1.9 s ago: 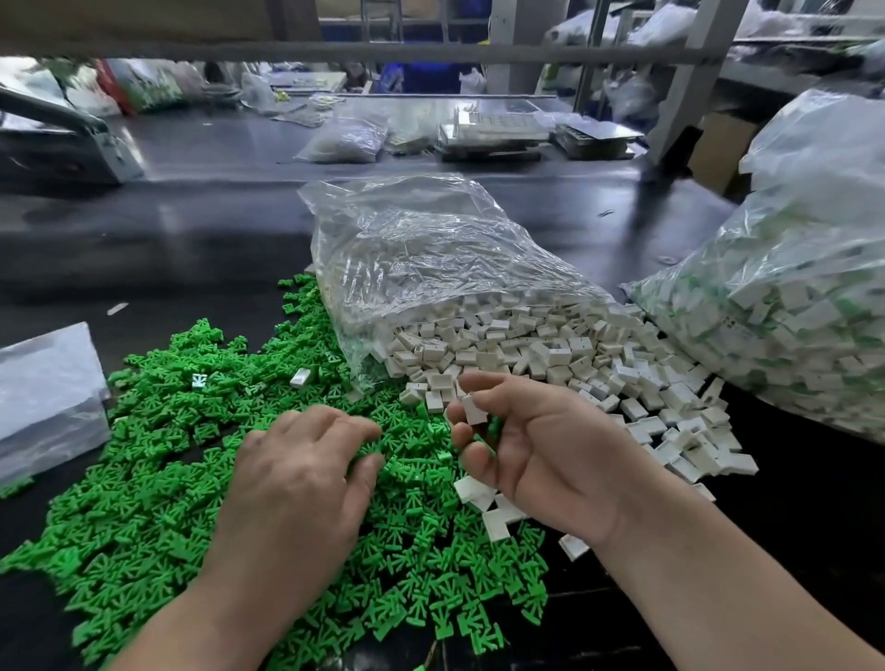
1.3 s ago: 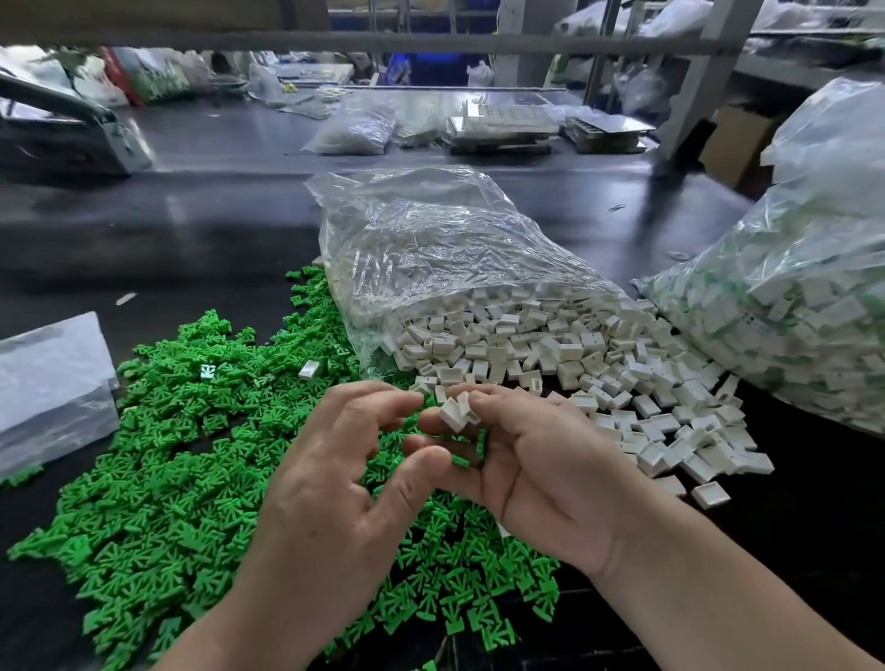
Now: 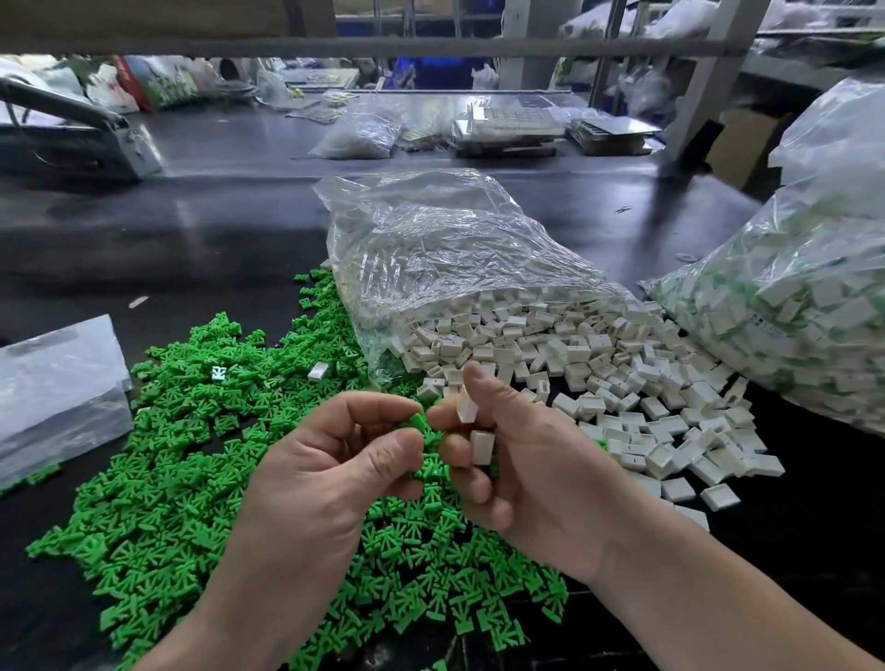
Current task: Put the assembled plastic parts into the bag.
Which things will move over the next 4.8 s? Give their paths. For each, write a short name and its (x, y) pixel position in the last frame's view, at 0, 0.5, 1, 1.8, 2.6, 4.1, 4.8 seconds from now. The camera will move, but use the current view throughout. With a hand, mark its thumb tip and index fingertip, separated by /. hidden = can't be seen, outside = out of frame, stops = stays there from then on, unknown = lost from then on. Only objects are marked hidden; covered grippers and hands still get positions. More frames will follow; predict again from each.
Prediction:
white plastic housing: (467, 404) (452, 429) (439, 427) (439, 422) (411, 448) (427, 433) (449, 408)
green plastic clip: (419, 422) (408, 421) (418, 423) (418, 431) hidden hidden (441, 396)
white plastic housing: (481, 447) hidden hidden hidden hidden (461, 476) (458, 446)
left hand: (418, 450)/(415, 416) (404, 441)/(403, 411) (402, 443)/(410, 413) (406, 448)/(413, 428) (411, 446)/(436, 425) (418, 458)/(418, 426) (454, 464)/(445, 422)
right hand: (458, 373)/(426, 421) (427, 451)/(422, 413) (425, 436)/(414, 467) (429, 429)/(418, 441) (415, 436)/(419, 478) (426, 422)/(440, 477) (449, 390)/(388, 405)

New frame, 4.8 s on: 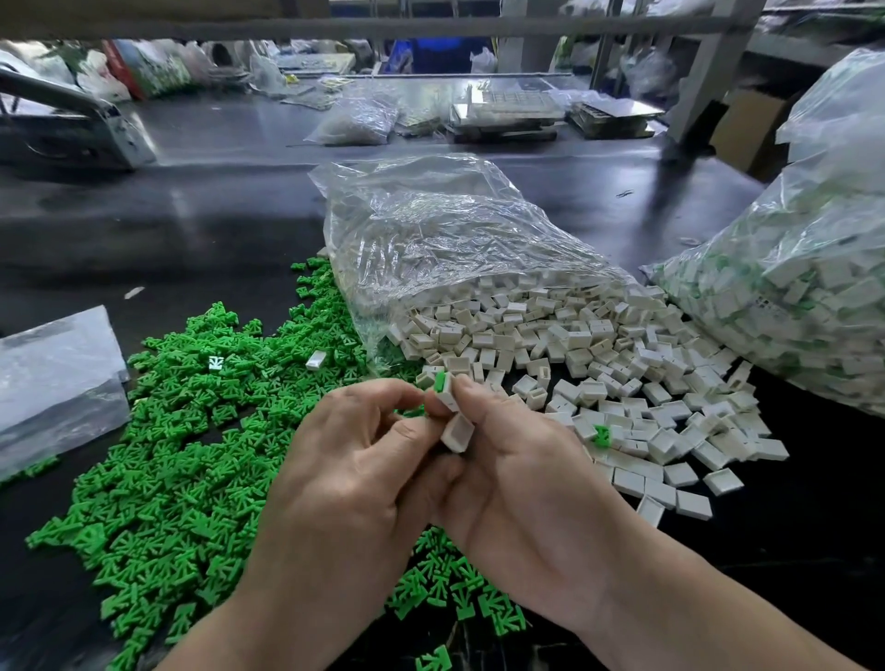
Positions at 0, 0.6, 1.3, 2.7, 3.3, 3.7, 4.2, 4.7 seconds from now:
white plastic housing: (458, 433) (464, 454) hidden (418, 421) (414, 425) (412, 434) (399, 450) hidden
left hand: (454, 451)/(444, 409) (468, 453)/(465, 424) (446, 450)/(425, 416) (398, 431)/(396, 419) (391, 425)/(391, 423) (395, 423)/(446, 406) (404, 441)/(432, 426) (403, 440)/(426, 423)
right hand: (448, 376)/(385, 392) (441, 390)/(391, 414) (411, 419)/(397, 426) (415, 429)/(407, 443) (414, 427)/(402, 442) (421, 426)/(395, 450) (404, 438)/(397, 465) (399, 435)/(387, 460)

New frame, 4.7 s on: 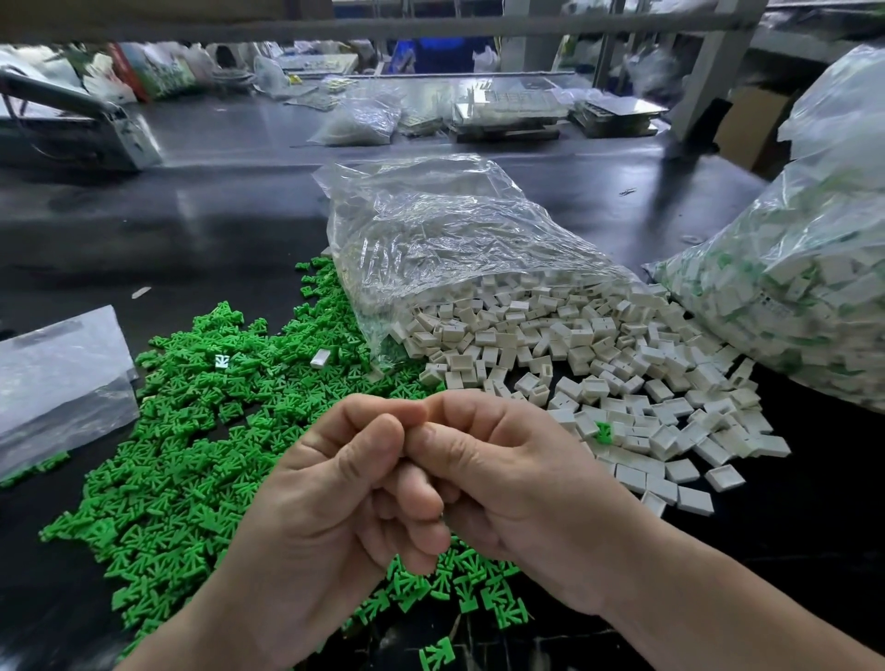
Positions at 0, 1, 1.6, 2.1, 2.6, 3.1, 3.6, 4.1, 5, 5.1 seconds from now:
white plastic housing: hidden (486, 458) (473, 423) (485, 405) (443, 406) (436, 415) (436, 431) (434, 434) (421, 455) hidden
green plastic clip: hidden hidden hidden (412, 420) (410, 400) (415, 412) (416, 414) (420, 422) (413, 453) (412, 459)
left hand: (407, 434)/(429, 418) (465, 521)/(432, 460) (429, 477)/(424, 459) (397, 415)/(407, 415) (397, 413)/(404, 397) (405, 425)/(413, 414) (412, 421)/(416, 409) (408, 429)/(415, 413) (416, 439)/(447, 434) (416, 441)/(445, 439)
right hand: (403, 430)/(391, 454) (475, 457)/(475, 412) (475, 411)/(490, 438) (477, 402)/(473, 396) (441, 410)/(439, 417) (437, 427)/(444, 433) (428, 439)/(401, 415) (431, 444)/(429, 453) (422, 458)/(417, 474) (420, 461)/(419, 476)

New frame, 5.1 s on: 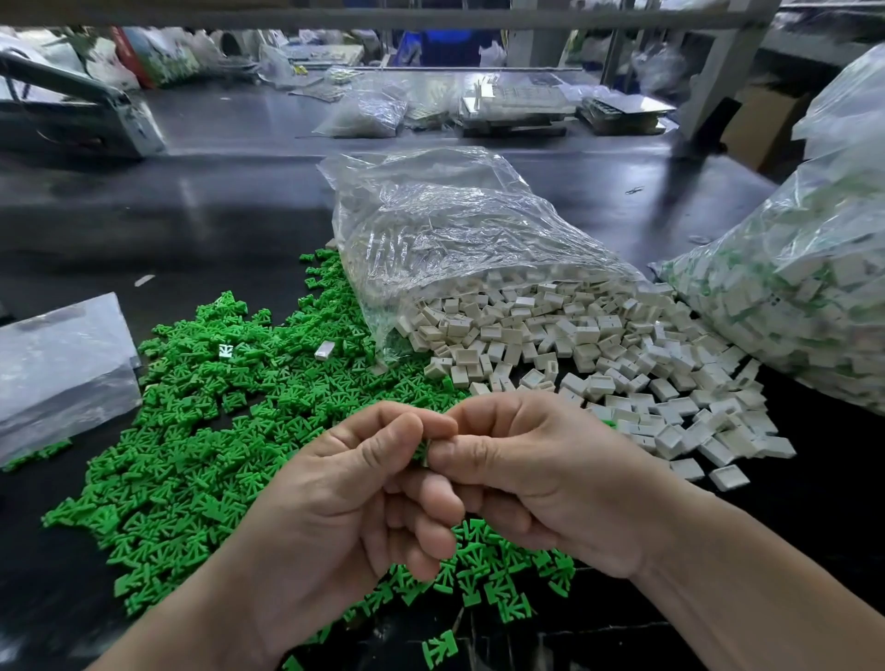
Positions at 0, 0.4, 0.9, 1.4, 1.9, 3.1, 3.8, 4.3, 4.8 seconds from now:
green plastic clip: (420, 451) (425, 439) (431, 425) (437, 412) hidden hidden hidden hidden hidden
white plastic housing: hidden hidden hidden hidden hidden (500, 450) (456, 414) (446, 420) (442, 414)
green plastic clip: hidden hidden hidden hidden hidden hidden (405, 425) (399, 404) (424, 411)
left hand: (427, 433)/(454, 432) (422, 427)/(452, 408) (422, 433)/(443, 420) (422, 408)/(453, 390) (462, 497)/(436, 470) (438, 544)/(426, 542) (389, 416)/(416, 399) (401, 423)/(400, 400) (429, 427)/(416, 411)
right hand: (429, 454)/(427, 469) (425, 427)/(417, 448) (414, 432)/(421, 469) (448, 414)/(431, 453) (510, 421)/(512, 417) (498, 449)/(507, 447) (451, 400)/(452, 424) (446, 422)/(436, 424) (442, 418)/(441, 436)

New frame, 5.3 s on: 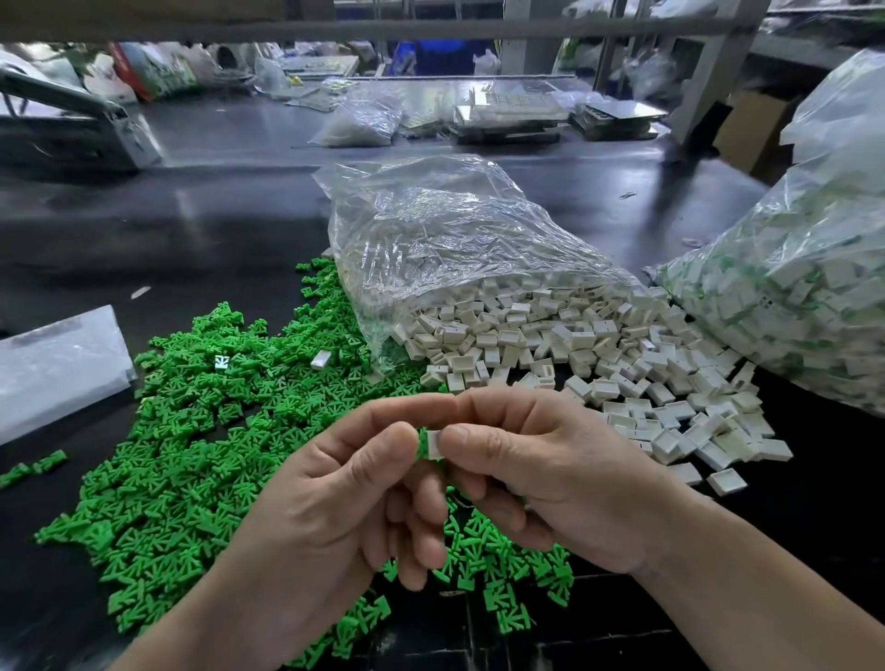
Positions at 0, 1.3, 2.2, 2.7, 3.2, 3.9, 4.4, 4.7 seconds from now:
white plastic housing: hidden hidden hidden hidden hidden (495, 451) (464, 414) (461, 420)
left hand: (422, 438)/(454, 407) (417, 462)/(436, 435) (412, 449)/(437, 429) (419, 449)/(424, 433) (420, 449)/(420, 431) (412, 497)/(407, 484) (396, 433)/(418, 418) (406, 439)/(413, 417)
right hand: (441, 436)/(429, 464) (415, 443)/(421, 472) (410, 438)/(411, 469) (432, 436)/(442, 469) (555, 320)/(558, 345) (492, 438)/(502, 446) (461, 428)/(458, 427) (451, 427)/(448, 424)

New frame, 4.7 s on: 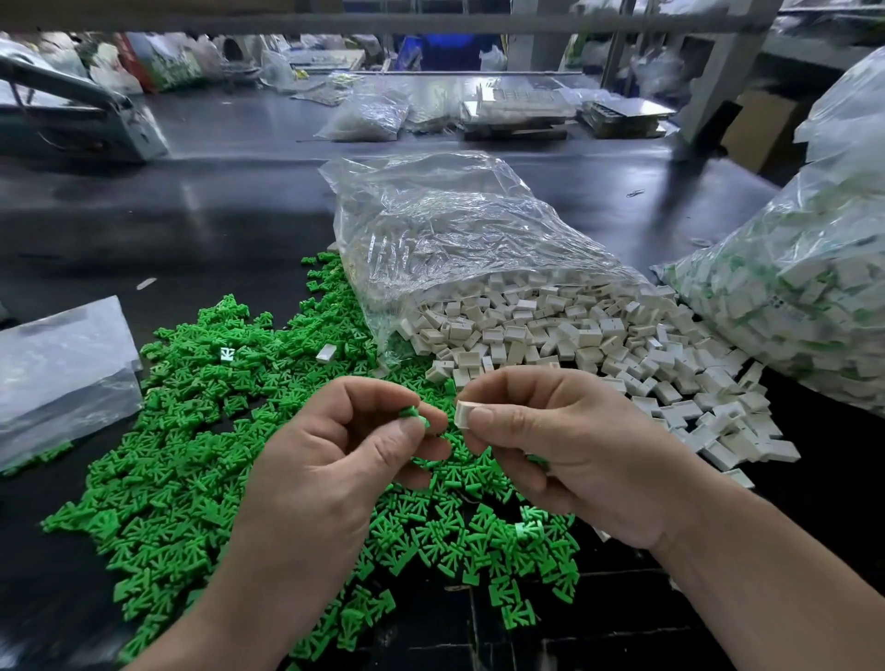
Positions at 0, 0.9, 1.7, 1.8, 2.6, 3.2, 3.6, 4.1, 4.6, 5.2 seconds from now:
white plastic housing: (469, 415) (440, 424) hidden hidden hidden hidden hidden hidden hidden hidden
white plastic housing: hidden hidden hidden hidden hidden (504, 415) (497, 422) (488, 401) (473, 399) (463, 408)
green plastic clip: hidden hidden hidden hidden hidden hidden hidden hidden (424, 405) (405, 399)
left hand: (414, 433)/(421, 411) (438, 446)/(433, 429) (444, 468)/(458, 433) (441, 460)/(455, 425) (442, 434)/(466, 414) (433, 441)/(433, 421) (431, 489)/(407, 458) (407, 447)/(406, 457) (425, 433)/(422, 393) (418, 422)/(410, 366)
right hand: (459, 421)/(456, 418) (440, 425)/(445, 450) (432, 440)/(446, 468) (428, 431)/(439, 467) (435, 422)/(458, 467) (533, 367)/(520, 352) (525, 415)/(505, 401) (488, 394)/(489, 406) (477, 437)/(466, 416) (459, 444)/(454, 417)

